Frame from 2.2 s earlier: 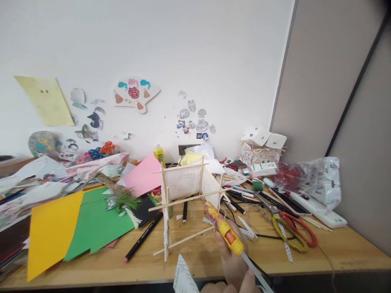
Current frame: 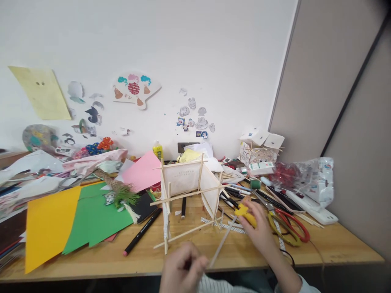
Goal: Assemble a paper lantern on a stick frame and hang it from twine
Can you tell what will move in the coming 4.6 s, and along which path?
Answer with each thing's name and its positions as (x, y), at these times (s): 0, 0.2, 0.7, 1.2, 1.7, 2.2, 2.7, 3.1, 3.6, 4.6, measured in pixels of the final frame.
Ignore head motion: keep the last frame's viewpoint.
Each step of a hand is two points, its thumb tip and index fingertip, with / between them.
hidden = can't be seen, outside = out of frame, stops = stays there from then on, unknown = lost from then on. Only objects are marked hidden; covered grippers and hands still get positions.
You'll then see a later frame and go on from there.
yellow hot glue gun: (246, 213) (252, 220) stops
paper panel with sailboat drawing and crosshatched border: hidden (212, 275) (213, 260) (203, 234) (199, 217) stops
stick lantern frame with paper sides: (188, 199) (188, 199) (188, 199) (188, 199) (188, 199) (190, 190) (189, 191) stops
right hand: (243, 218)/(241, 208) (241, 289)/(223, 260) (230, 229)/(230, 235) (233, 205)/(229, 208) (224, 194)/(222, 197) (223, 191)/(222, 194) stops

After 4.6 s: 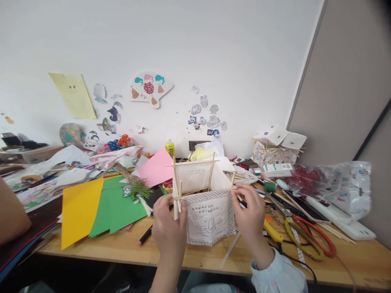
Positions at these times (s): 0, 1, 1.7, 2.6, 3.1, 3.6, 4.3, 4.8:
left hand: (181, 201)/(171, 196) (181, 200)/(170, 197) (181, 200)/(168, 198) (195, 197)/(166, 190) (183, 196)/(169, 196) (181, 200)/(171, 196) (178, 200)/(172, 200) (179, 199)/(170, 206)
right hand: (235, 191)/(234, 194) (235, 192)/(233, 197) (235, 192)/(235, 192) (208, 196)/(230, 183) (226, 186)/(239, 180) (235, 190)/(237, 184) (236, 189)/(236, 186) (234, 191)/(231, 192)

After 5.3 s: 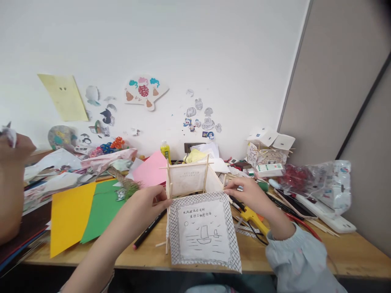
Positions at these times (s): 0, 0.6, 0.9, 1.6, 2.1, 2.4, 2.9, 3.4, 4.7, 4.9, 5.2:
paper panel with sailboat drawing and crosshatched border: (203, 231) (202, 220) (200, 222) (199, 220) (202, 229) (201, 230) (197, 220) (197, 222) (196, 217) stops
left hand: (171, 200)/(163, 207) (169, 207)/(163, 207) (177, 226)/(167, 223) (181, 243)/(176, 247) (179, 247)/(173, 240) (174, 246)/(171, 252) (170, 239)/(171, 243) (174, 240)/(172, 241) (170, 242)/(168, 251) stops
right hand: (225, 190)/(226, 193) (228, 200)/(228, 185) (222, 208)/(228, 190) (222, 222)/(222, 223) (229, 234)/(224, 232) (224, 229)/(222, 230) (221, 220)/(220, 221) (218, 226)/(217, 224) (220, 226)/(214, 214) (220, 226)/(215, 219) (219, 225)/(214, 215)

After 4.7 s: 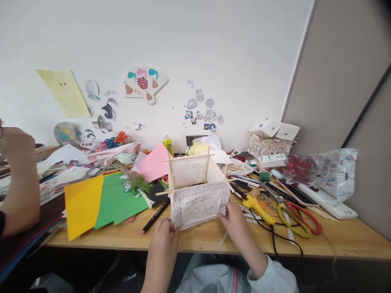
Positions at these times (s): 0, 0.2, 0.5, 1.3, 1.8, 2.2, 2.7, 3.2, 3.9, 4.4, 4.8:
paper panel with sailboat drawing and crosshatched border: (199, 205) (199, 205) (199, 204) (203, 201) (203, 200) (203, 200) (204, 200) (203, 200) (204, 200) (204, 201) (207, 198)
left hand: (176, 227)/(174, 235) (176, 226)/(174, 233) (176, 225)/(174, 234) (182, 224)/(182, 233) (182, 225)/(183, 232) (183, 222)/(183, 230) (182, 222)/(184, 228) (182, 222)/(182, 228) (185, 223)/(183, 224) (197, 229)/(196, 227) (186, 212)/(187, 212)
right hand: (222, 213)/(216, 203) (222, 213)/(217, 207) (222, 212)/(216, 203) (222, 207)/(218, 202) (222, 207)/(218, 200) (222, 205)/(220, 201) (222, 206)/(220, 200) (221, 207)/(219, 198) (224, 205)/(226, 207) (217, 212)/(212, 209) (254, 206)/(254, 199)

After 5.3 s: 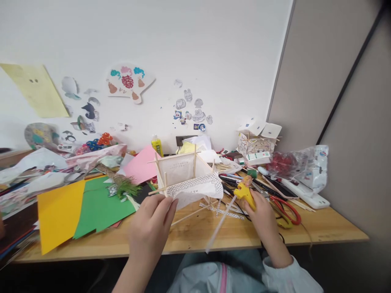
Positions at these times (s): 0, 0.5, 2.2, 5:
yellow hot glue gun: (245, 193) (229, 227) (258, 217) (239, 161)
paper panel with sailboat drawing and crosshatched border: (194, 190) (194, 192) (182, 171) (193, 248)
stick lantern frame with paper sides: (185, 181) (183, 183) (189, 162) (183, 190)
left hand: (173, 202)/(173, 201) (172, 203)/(173, 203) (188, 138)/(182, 140) unknown
right hand: (247, 200)/(248, 192) (234, 241)/(231, 230) (250, 221)/(250, 220) (222, 165)/(223, 162)

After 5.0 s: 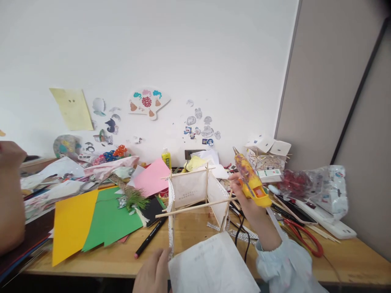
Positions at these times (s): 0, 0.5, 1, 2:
yellow hot glue gun: (251, 179) (237, 245) (215, 250) (215, 249)
right hand: (234, 182)/(235, 179) (220, 254)/(219, 236) (206, 261)/(203, 244) (209, 256)/(206, 252)

